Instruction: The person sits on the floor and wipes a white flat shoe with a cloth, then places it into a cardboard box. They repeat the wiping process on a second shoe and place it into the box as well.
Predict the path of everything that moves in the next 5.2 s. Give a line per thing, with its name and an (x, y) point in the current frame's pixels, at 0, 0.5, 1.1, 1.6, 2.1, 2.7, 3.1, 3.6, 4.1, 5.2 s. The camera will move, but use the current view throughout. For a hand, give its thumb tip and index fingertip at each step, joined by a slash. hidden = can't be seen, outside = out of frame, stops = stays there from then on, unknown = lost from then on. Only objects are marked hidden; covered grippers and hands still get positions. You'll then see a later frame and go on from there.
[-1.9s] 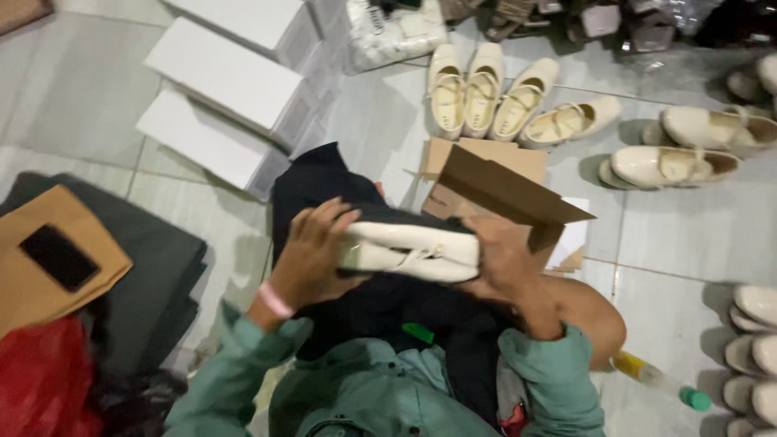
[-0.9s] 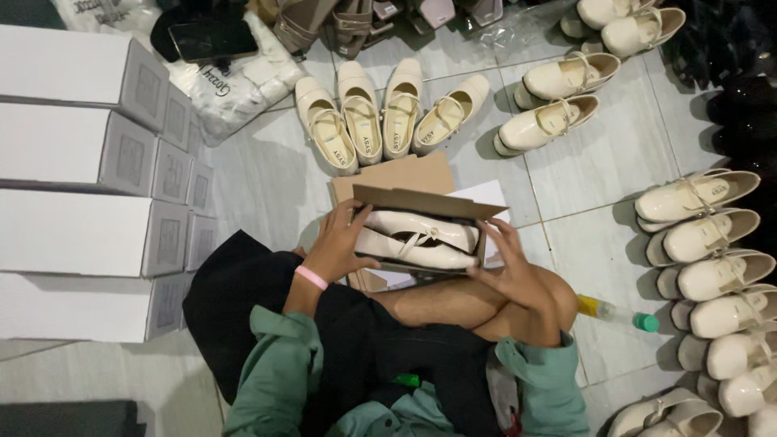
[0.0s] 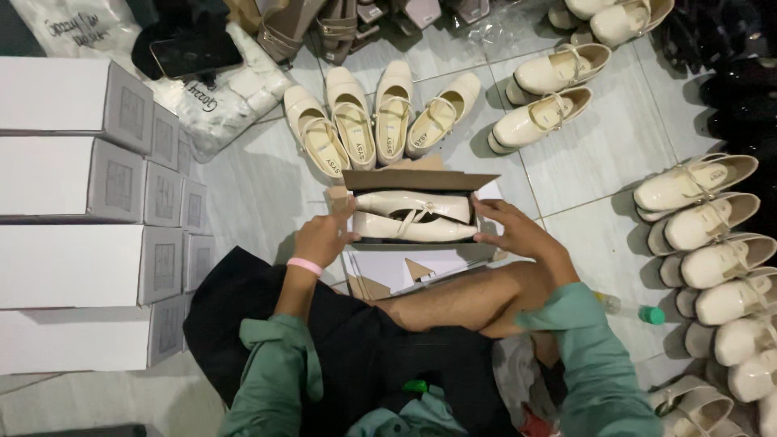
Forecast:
white cardboard shoe box: (414, 212) (414, 210) (414, 198) (412, 208) (421, 206) (414, 194) (409, 194) (310, 219) (23, 373) (64, 311)
white cardboard shoe box: hidden hidden hidden hidden hidden hidden hidden outside outside (386, 237)
left hand: (357, 238)/(353, 199) (373, 251)/(351, 193) (378, 232)/(353, 190) (376, 230)/(349, 191) (380, 237)/(381, 209) (382, 236)/(395, 219) (383, 226)/(396, 211) (351, 253)/(299, 244) outside (351, 269)/(349, 248)
right hand: (478, 236)/(473, 198) (469, 231)/(474, 194) (447, 220)/(462, 186) (398, 197)/(379, 162) (435, 233)/(409, 215) (458, 227)/(421, 211) (444, 233)/(423, 205) (370, 290)/(367, 234) (276, 237)/(260, 226) (426, 241)/(417, 220)

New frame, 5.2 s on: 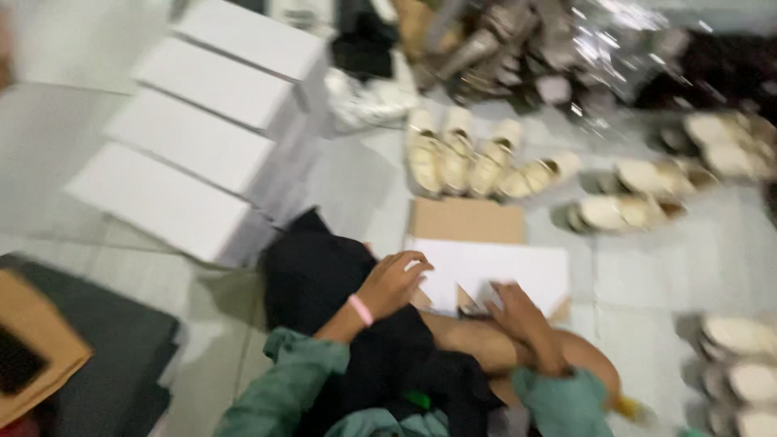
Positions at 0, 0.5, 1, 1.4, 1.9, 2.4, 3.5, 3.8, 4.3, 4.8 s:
white cardboard shoe box: (486, 261) (510, 257) (569, 257) (532, 256) (530, 258) (498, 260) (513, 267) (506, 257) (487, 253) (478, 263)
left hand: (419, 283)/(428, 264) (434, 286)/(455, 286) (456, 303)/(459, 247) (446, 247)/(449, 216) (469, 263)/(482, 241) (460, 249)/(469, 240) (481, 263)/(472, 245) (412, 198)/(431, 195) (442, 210)/(433, 205) (408, 202)/(428, 205)
right hand: (486, 300)/(487, 277) (481, 274)/(483, 259) (526, 302)/(555, 290) (491, 268)/(512, 271) (518, 264)/(526, 264) (547, 266)/(559, 256) (530, 281)/(556, 264) (540, 284)/(562, 288) (510, 298)/(538, 268) (645, 246)/(636, 248)

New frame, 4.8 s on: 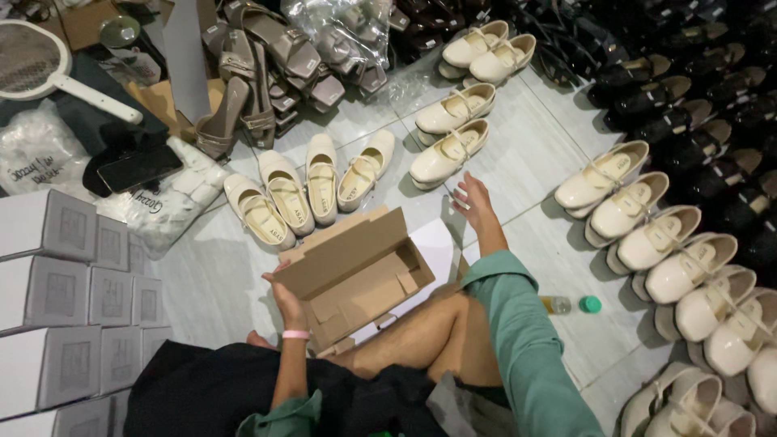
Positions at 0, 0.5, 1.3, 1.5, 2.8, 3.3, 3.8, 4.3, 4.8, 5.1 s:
white cardboard shoe box: (356, 279) (364, 278) (373, 252) stops
cream strapped flat shoe: (449, 151) (457, 147) (475, 149) (483, 158) (434, 276) (413, 312) (407, 352) (412, 344) (414, 351) (418, 352)
cream strapped flat shoe: (443, 171) (452, 168) (476, 168) (484, 176) (404, 257) (380, 305) (425, 293) (426, 295) (433, 302) (436, 303)
left hand: (262, 275)/(287, 260) (273, 269)/(301, 254) (271, 278)/(274, 261) (338, 328)/(331, 325) (359, 356)/(353, 344) (323, 356)/(349, 332) (329, 350)/(347, 330) (336, 335)/(349, 331) (336, 344)/(356, 333) (354, 338)/(362, 330)
right hand: (463, 165)/(464, 168) (465, 140)/(476, 135) (486, 148)/(508, 136) (489, 145)/(495, 135) (454, 264)/(442, 263) (439, 298)/(422, 295) (421, 368)/(434, 370) (417, 373)/(428, 375) (419, 386)/(432, 382) (426, 392)/(438, 385)

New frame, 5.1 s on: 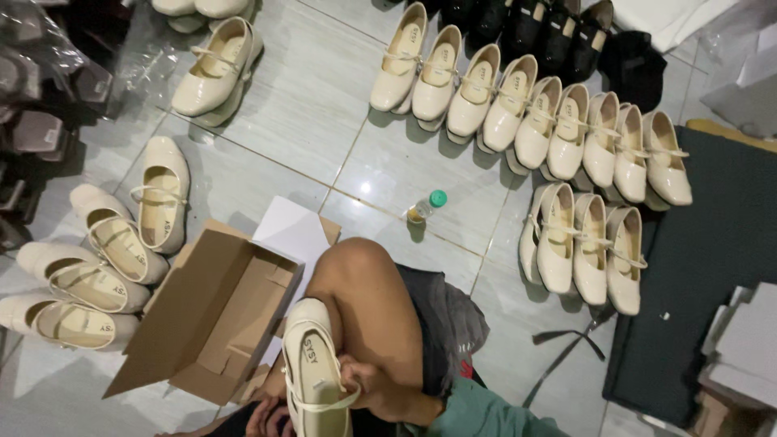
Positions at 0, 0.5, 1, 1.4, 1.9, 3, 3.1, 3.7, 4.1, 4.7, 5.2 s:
cream strapped flat shoe: (318, 374) (323, 368) (321, 387) (302, 390) (298, 383) (298, 383) (298, 383) (298, 383) (298, 383) (286, 376) (267, 391)
cream strapped flat shoe: (308, 316) (314, 326) (314, 331) (315, 308) stops
gray cloth with red patch: (461, 328) (461, 328) (461, 328) (461, 328) (448, 347) (429, 357) (435, 356) (432, 364) (450, 328) (440, 267) (459, 257)
small bottle with green cap: (425, 208) (425, 208) (425, 208) (425, 208) (425, 208) (425, 208) (425, 208) (425, 208) (425, 208) (422, 216) (452, 203)
left hand: (251, 403)/(265, 375) (240, 435)/(261, 396) (257, 431)/(267, 411) outside/(243, 410) outside (422, 346)/(419, 324) (416, 337)/(415, 326) (426, 334)/(418, 332) (420, 374)/(413, 350) (293, 388)/(267, 361) (236, 417)/(227, 402)
right hand: (345, 406)/(355, 387) (373, 363)/(359, 364) (362, 373)/(353, 377) (371, 411)/(354, 374) (463, 307)/(465, 294) (476, 309)/(474, 300) (487, 291)/(482, 278) (470, 366)/(462, 328) (468, 265)/(471, 250) (424, 210)/(438, 205) (463, 192)/(464, 207)

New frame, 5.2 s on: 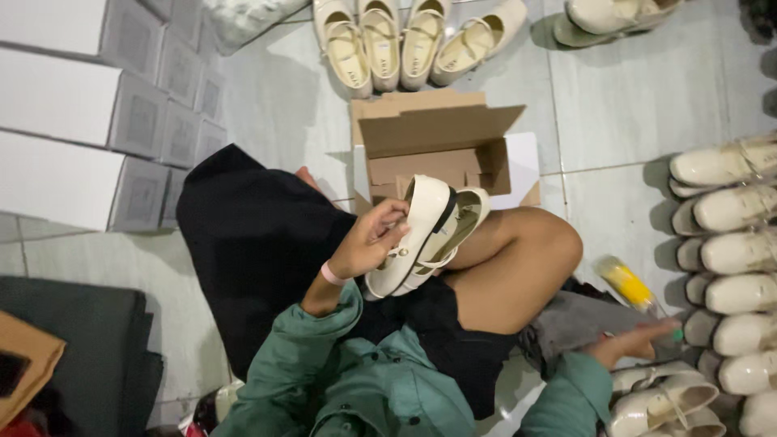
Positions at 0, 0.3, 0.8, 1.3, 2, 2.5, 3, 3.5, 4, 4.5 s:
cream strapped flat shoe: (410, 237) (453, 278) (481, 292) (495, 281) (517, 318) (518, 269) (504, 269) (506, 265) (509, 266) (501, 280)
gray cloth with red patch: (589, 330) (592, 327) (596, 328) (605, 318) (562, 321) (561, 304) (553, 304) (553, 300) (551, 305) (542, 315)
small bottle with green cap: (641, 297) (682, 321) (661, 305) (633, 280) (631, 274) stops
left hand: (409, 230)/(413, 215) (443, 255)/(449, 242) (494, 342)/(493, 277) (485, 319)/(496, 260) (491, 298)/(515, 267) (509, 349)/(501, 246) (475, 278)/(488, 225) (482, 285)/(493, 227) (492, 323)/(505, 264) (478, 285)/(510, 263)
right hand: (661, 302)/(639, 311) (668, 309)/(642, 317) (686, 324)/(656, 335) (649, 281)/(641, 293) (551, 318)/(575, 301) (522, 303)/(554, 265) (511, 296)/(536, 274) (511, 296)/(540, 270) (507, 302)/(545, 273) (496, 313)/(512, 293)

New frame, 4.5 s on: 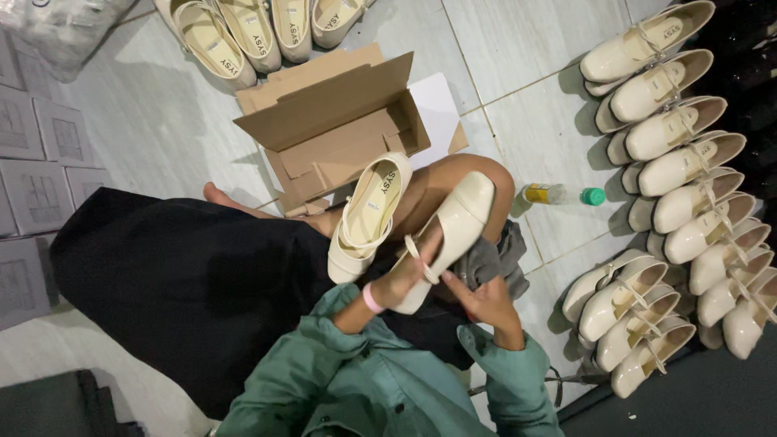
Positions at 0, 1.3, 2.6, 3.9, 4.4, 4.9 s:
cream strapped flat shoe: (446, 240) (446, 245) (443, 231) (449, 223) (452, 225) (455, 216)
gray cloth with red patch: (492, 265) (484, 238) (460, 286) (471, 263) (477, 286) (511, 229)
left hand: (418, 263)/(448, 223) (407, 225)/(455, 225) (400, 215)/(445, 210) (425, 307)/(403, 264) (401, 293)/(397, 258) (475, 257)/(471, 208)
right hand: (449, 275)/(460, 250) (488, 251)/(473, 228) (454, 313)/(461, 295) (454, 285)/(464, 274) (477, 289)/(473, 269) (504, 223)/(514, 218)

